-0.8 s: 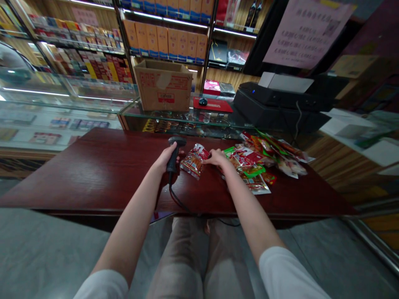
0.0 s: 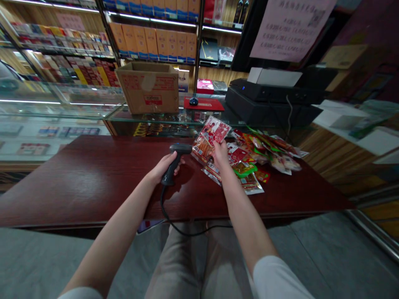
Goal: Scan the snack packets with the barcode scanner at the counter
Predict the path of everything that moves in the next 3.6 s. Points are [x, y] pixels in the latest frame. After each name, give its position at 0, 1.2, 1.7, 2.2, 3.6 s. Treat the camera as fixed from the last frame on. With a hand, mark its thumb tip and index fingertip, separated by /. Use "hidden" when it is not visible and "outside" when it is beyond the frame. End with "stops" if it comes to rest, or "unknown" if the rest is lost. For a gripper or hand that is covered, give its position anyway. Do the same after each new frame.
black barcode scanner: [175, 160] [174, 160] [197, 158] [266, 169] [300, 134]
red and clear snack packet: [209, 140] [229, 145] [236, 153] [235, 156] [236, 137]
left hand: [178, 151]/[183, 157] [178, 150]/[182, 157] [199, 142]/[201, 147] [233, 154]/[228, 157] [227, 139]/[227, 138]
right hand: [213, 141]/[214, 137] [232, 152]/[231, 146] [215, 160]/[213, 153] [260, 178]/[259, 173] [296, 133]/[291, 136]

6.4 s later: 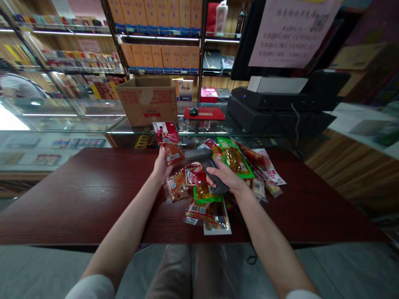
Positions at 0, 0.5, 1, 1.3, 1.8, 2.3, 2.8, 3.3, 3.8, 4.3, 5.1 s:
black barcode scanner: [209, 167] [219, 166] [224, 164] [226, 166] [221, 165] [217, 170] [232, 166] [250, 153] [246, 158] [241, 160] [239, 162]
red and clear snack packet: hidden [166, 152] [146, 164] [138, 171] stops
red and clear snack packet: [185, 180] [185, 180] [185, 180] [186, 181] [165, 158] [164, 157] [151, 165] [145, 163] [147, 175] stops
green-edged snack packet: [206, 193] [206, 193] [206, 193] [206, 193] [206, 193] [206, 193] [206, 193] [206, 193] [212, 184] [198, 150] [160, 153]
right hand: [206, 168]/[203, 165] [218, 167]/[212, 165] [224, 164]/[216, 162] [225, 163]/[218, 161] [221, 166]/[217, 164] [215, 174]/[212, 168] [232, 166]/[226, 163] [250, 150]/[243, 146] [245, 156]/[239, 153] [239, 161]/[233, 158] [237, 164]/[231, 159]

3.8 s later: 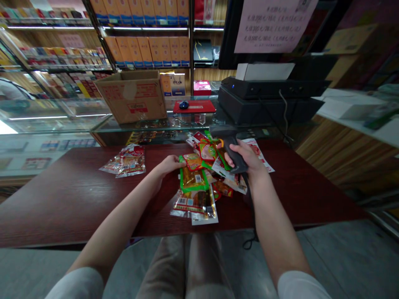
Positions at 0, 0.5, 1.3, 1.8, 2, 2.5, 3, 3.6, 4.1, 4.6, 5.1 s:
black barcode scanner: [231, 148] [226, 150] [223, 152] [224, 152] [224, 152] [223, 152] [224, 153] stops
green-edged snack packet: [193, 174] [171, 141] [139, 148] [119, 156] [113, 156] stops
small orange-red snack packet: [193, 160] [193, 160] [193, 160] [193, 160] [193, 160] [177, 150] [156, 147] [160, 148] [122, 169] [126, 167] [126, 167]
pale pink snack bar: hidden [189, 176] [189, 176] [189, 176] [189, 176] [189, 176] [189, 176] [189, 176] [189, 176] [189, 175] [174, 153]
left hand: [188, 165]/[180, 165] [164, 133]/[159, 134] [131, 141]/[124, 138] [152, 155]/[147, 155] [169, 152]/[166, 153] [178, 151]/[172, 150] [153, 139]/[165, 141] [158, 137]/[168, 142] [144, 151]/[138, 147] [187, 166]/[179, 165] [180, 151]/[170, 137]
right hand: [228, 146]/[224, 143] [223, 150]/[218, 148] [221, 154]/[217, 149] [220, 154]/[216, 150] [220, 155]/[216, 149] [220, 154]/[217, 150] [222, 154]/[219, 152] [224, 157]/[218, 155] [226, 154]/[220, 151] stops

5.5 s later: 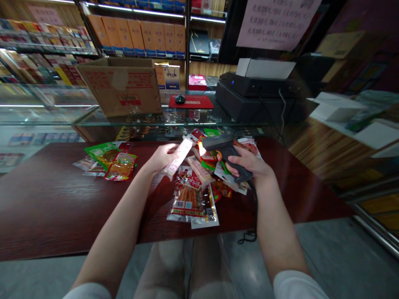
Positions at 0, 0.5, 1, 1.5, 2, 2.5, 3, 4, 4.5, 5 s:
black barcode scanner: [228, 153] [231, 155] [243, 171] [223, 190] [204, 197] [202, 198] [227, 198] [238, 197] [221, 179] [202, 177]
pale pink snack bar: [178, 157] [137, 155] [128, 167] [128, 167] [128, 167] [128, 167] hidden hidden hidden hidden
red and clear snack packet: [188, 196] [188, 196] [185, 200] [158, 185] [148, 174] [142, 178] [120, 172] [86, 214] stops
white-edged dark snack packet: [207, 210] [207, 210] [207, 210] [207, 210] [207, 210] [207, 210] [207, 210] [195, 201] [173, 205] [150, 177]
left hand: [185, 154]/[185, 149] [141, 154]/[139, 155] [189, 183]/[178, 178] [170, 165]/[168, 158] [162, 157]/[165, 154] [162, 156]/[163, 156] [125, 156]/[111, 145] [193, 184]/[187, 183] [178, 175]/[180, 177] [148, 156]/[148, 151]
right hand: [227, 159]/[223, 154] [229, 156]/[224, 151] [237, 173]/[235, 166] [218, 193]/[218, 184] [197, 201]/[201, 189] [195, 205]/[200, 195] [219, 203]/[220, 193] [232, 203]/[232, 194] [215, 182]/[217, 173] [195, 179]/[193, 176]

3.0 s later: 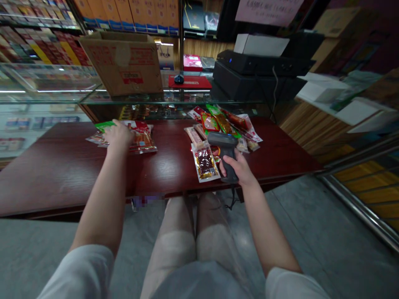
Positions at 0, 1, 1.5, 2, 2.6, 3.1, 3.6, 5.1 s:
black barcode scanner: [227, 153] [236, 153] [222, 140] [206, 141] [204, 147] [234, 121] [226, 121] [258, 114]
white-edged dark snack packet: [205, 162] [203, 159] [189, 159] [169, 139] [151, 133] [140, 136] stops
pale pink snack bar: [193, 136] [193, 136] [193, 136] [193, 136] [193, 136] [193, 136] [192, 131] [134, 133]
left hand: [135, 131]/[120, 121] [197, 154]/[192, 154] [184, 146]/[186, 147] [156, 129]/[156, 126] [141, 128]/[139, 121] [176, 132]/[173, 133] [192, 139]/[187, 138] [207, 121]/[202, 126]
right hand: [221, 156]/[222, 151] [231, 156]/[231, 153] [218, 142]/[219, 138] [201, 142]/[198, 142] [198, 150]/[198, 147] [229, 120]/[228, 120] [221, 119]/[220, 121] [253, 112]/[249, 111]

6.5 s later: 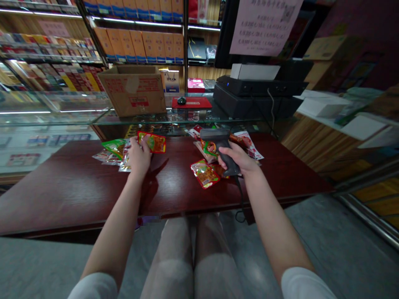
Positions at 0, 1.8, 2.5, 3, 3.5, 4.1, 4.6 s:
black barcode scanner: [223, 149] [212, 153] [252, 137] [258, 142] [255, 144] [207, 150] [221, 142]
small orange-red snack packet: [152, 142] [128, 150] hidden hidden hidden hidden hidden
long green snack packet: hidden [163, 139] [146, 148] [144, 144] stops
green-edged snack packet: hidden [219, 138] [219, 138] [219, 138] [216, 138] [170, 132] [133, 141]
left hand: [143, 140]/[140, 137] [149, 135]/[142, 133] [131, 142]/[119, 137] [187, 136]/[183, 138] [198, 139]/[195, 139] [159, 139]/[156, 140] [128, 145]/[123, 140]
right hand: [218, 149]/[215, 149] [207, 154]/[206, 153] [247, 134]/[243, 133] [255, 138]/[251, 139] [252, 142]/[247, 142] [201, 152]/[201, 153] [215, 141]/[213, 143]

